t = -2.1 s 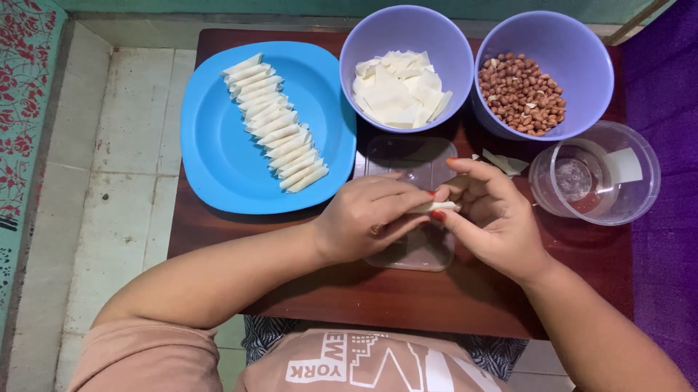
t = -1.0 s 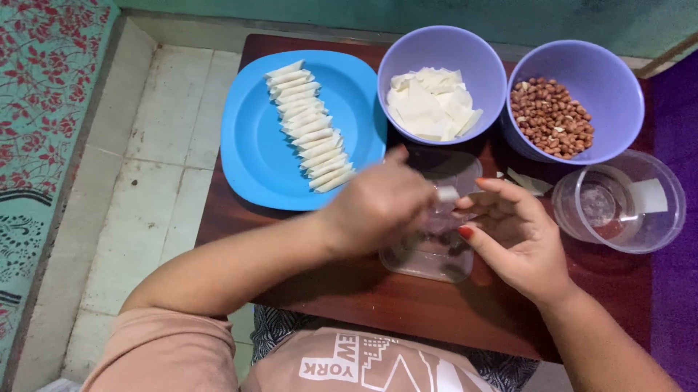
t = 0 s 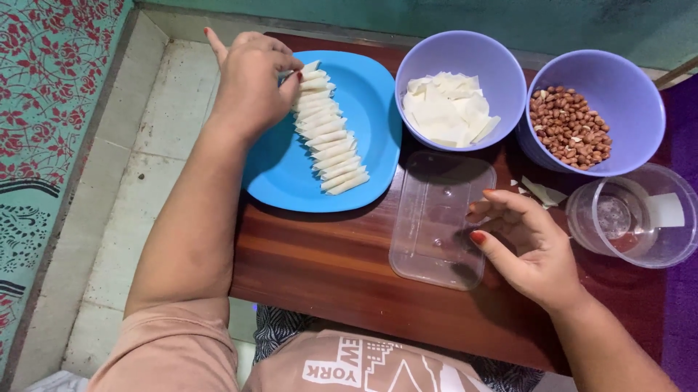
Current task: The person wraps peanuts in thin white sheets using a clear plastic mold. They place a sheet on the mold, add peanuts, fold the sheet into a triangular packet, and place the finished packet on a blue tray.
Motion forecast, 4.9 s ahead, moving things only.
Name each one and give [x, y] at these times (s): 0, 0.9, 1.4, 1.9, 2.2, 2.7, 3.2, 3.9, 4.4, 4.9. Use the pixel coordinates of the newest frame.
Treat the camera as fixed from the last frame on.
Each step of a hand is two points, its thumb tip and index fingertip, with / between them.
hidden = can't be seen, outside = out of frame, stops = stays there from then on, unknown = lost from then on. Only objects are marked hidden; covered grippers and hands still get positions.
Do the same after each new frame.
thin white wrapper sheet: hidden hidden hidden [480, 64] [467, 177] [451, 215] [452, 215] [452, 213] [447, 211] [443, 213]
pinch of peanuts: hidden hidden hidden hidden hidden hidden hidden hidden [565, 139] [445, 215]
left hand: [295, 75]/[298, 69] [386, 103]/[388, 99] [430, 123]/[439, 116] [465, 72]/[467, 76] [455, 172]/[468, 178] [431, 218]/[450, 199] [439, 253]/[450, 224] [440, 254]/[447, 224] [440, 246]/[449, 220] [434, 232]/[429, 228]
right hand: [479, 245]/[487, 196] [464, 252]/[466, 257] [456, 256]/[451, 254] [460, 252]/[453, 247] [466, 242]/[464, 217] [477, 220]/[473, 197] [497, 227]/[487, 215] [586, 151]/[563, 134] [582, 143]/[572, 129] [464, 237]/[452, 223]

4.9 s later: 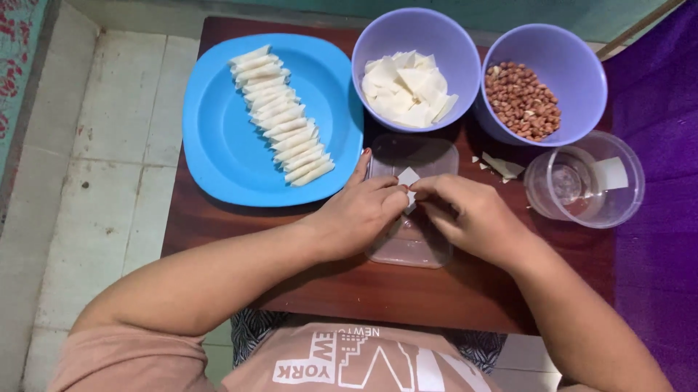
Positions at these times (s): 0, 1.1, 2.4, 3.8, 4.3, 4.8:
right hand: [431, 209]/[418, 197] [412, 203]/[398, 182] [413, 205]/[397, 183] [417, 203]/[401, 173] stops

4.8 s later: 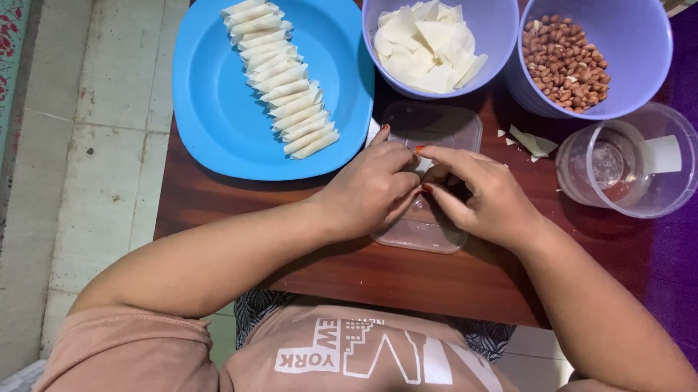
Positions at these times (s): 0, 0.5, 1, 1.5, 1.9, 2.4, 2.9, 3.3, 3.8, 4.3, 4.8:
left hand: [416, 191]/[416, 180] [414, 191]/[416, 180] [415, 190]/[421, 179] [415, 183]/[416, 175] [419, 188]/[415, 174] [419, 185]/[415, 171] [423, 180]/[419, 168] [426, 179]/[425, 167] [421, 186]/[415, 172] [411, 186]/[415, 171] [413, 181]/[416, 171]
right hand: [433, 185]/[420, 147] [433, 190]/[418, 151] [430, 185]/[420, 145] [438, 184]/[422, 142] [446, 178]/[422, 141] [441, 179]/[421, 145] [429, 187]/[427, 132] [428, 184]/[426, 131] [446, 172]/[422, 136] stops

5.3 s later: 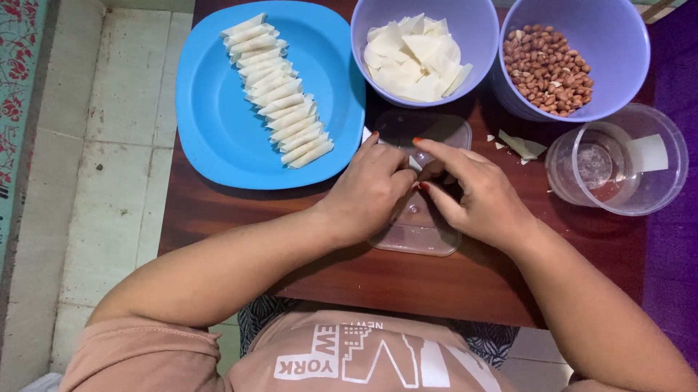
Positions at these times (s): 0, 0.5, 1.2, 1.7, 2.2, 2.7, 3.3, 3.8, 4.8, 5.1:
thin white wrapper sheet: [416, 169] [415, 168] [420, 174] [421, 180] [423, 188] [421, 190] [415, 182] stops
left hand: [414, 183]/[409, 179] [413, 176]/[407, 174] [411, 174]/[412, 172] [412, 181]/[412, 176] [413, 195]/[416, 187] [414, 202]/[417, 191] [404, 206]/[410, 201] [400, 203]/[407, 202] [405, 204]/[410, 201] [408, 205]/[404, 203]
right hand: [429, 186]/[419, 142] [433, 187]/[414, 146] [447, 177]/[415, 142] [452, 178]/[417, 143] [453, 178]/[421, 141] [438, 189]/[418, 145] [435, 191]/[417, 172] [428, 188]/[416, 177] [431, 189]/[422, 180] [432, 193]/[426, 187]

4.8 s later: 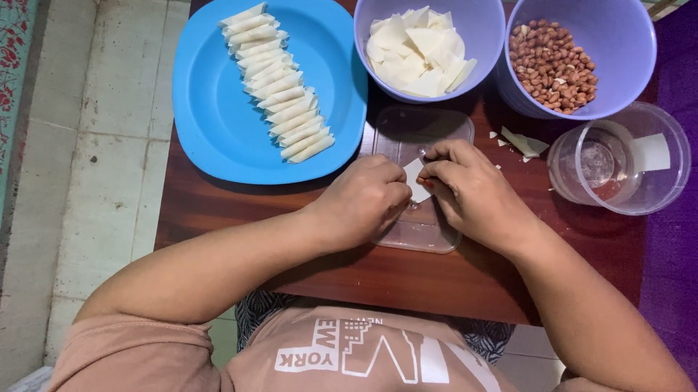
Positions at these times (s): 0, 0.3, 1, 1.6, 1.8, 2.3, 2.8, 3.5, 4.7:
left hand: [405, 199]/[410, 196] [408, 201]/[405, 198] [410, 199]/[405, 196] [409, 195]/[407, 191] [410, 198]/[409, 198] [411, 197]/[411, 192] [414, 198]/[416, 187] [415, 193]/[409, 188] [418, 189]/[410, 186]
right hand: [432, 185]/[423, 175] [432, 189]/[426, 182] [426, 198]/[423, 193] [426, 201]/[424, 192] [426, 201]/[423, 193] [440, 197]/[424, 185] [440, 189]/[423, 180] [434, 197]/[432, 187] [432, 194]/[424, 182]

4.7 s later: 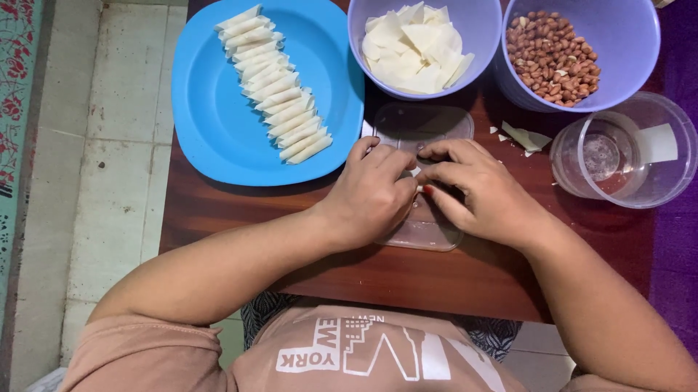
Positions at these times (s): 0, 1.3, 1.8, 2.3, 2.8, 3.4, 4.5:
left hand: [417, 185]/[409, 183] [414, 181]/[411, 177] [420, 180]/[414, 175] [419, 180]/[417, 175] [419, 180]/[418, 175] [423, 182]/[422, 176] [421, 188]/[420, 185]

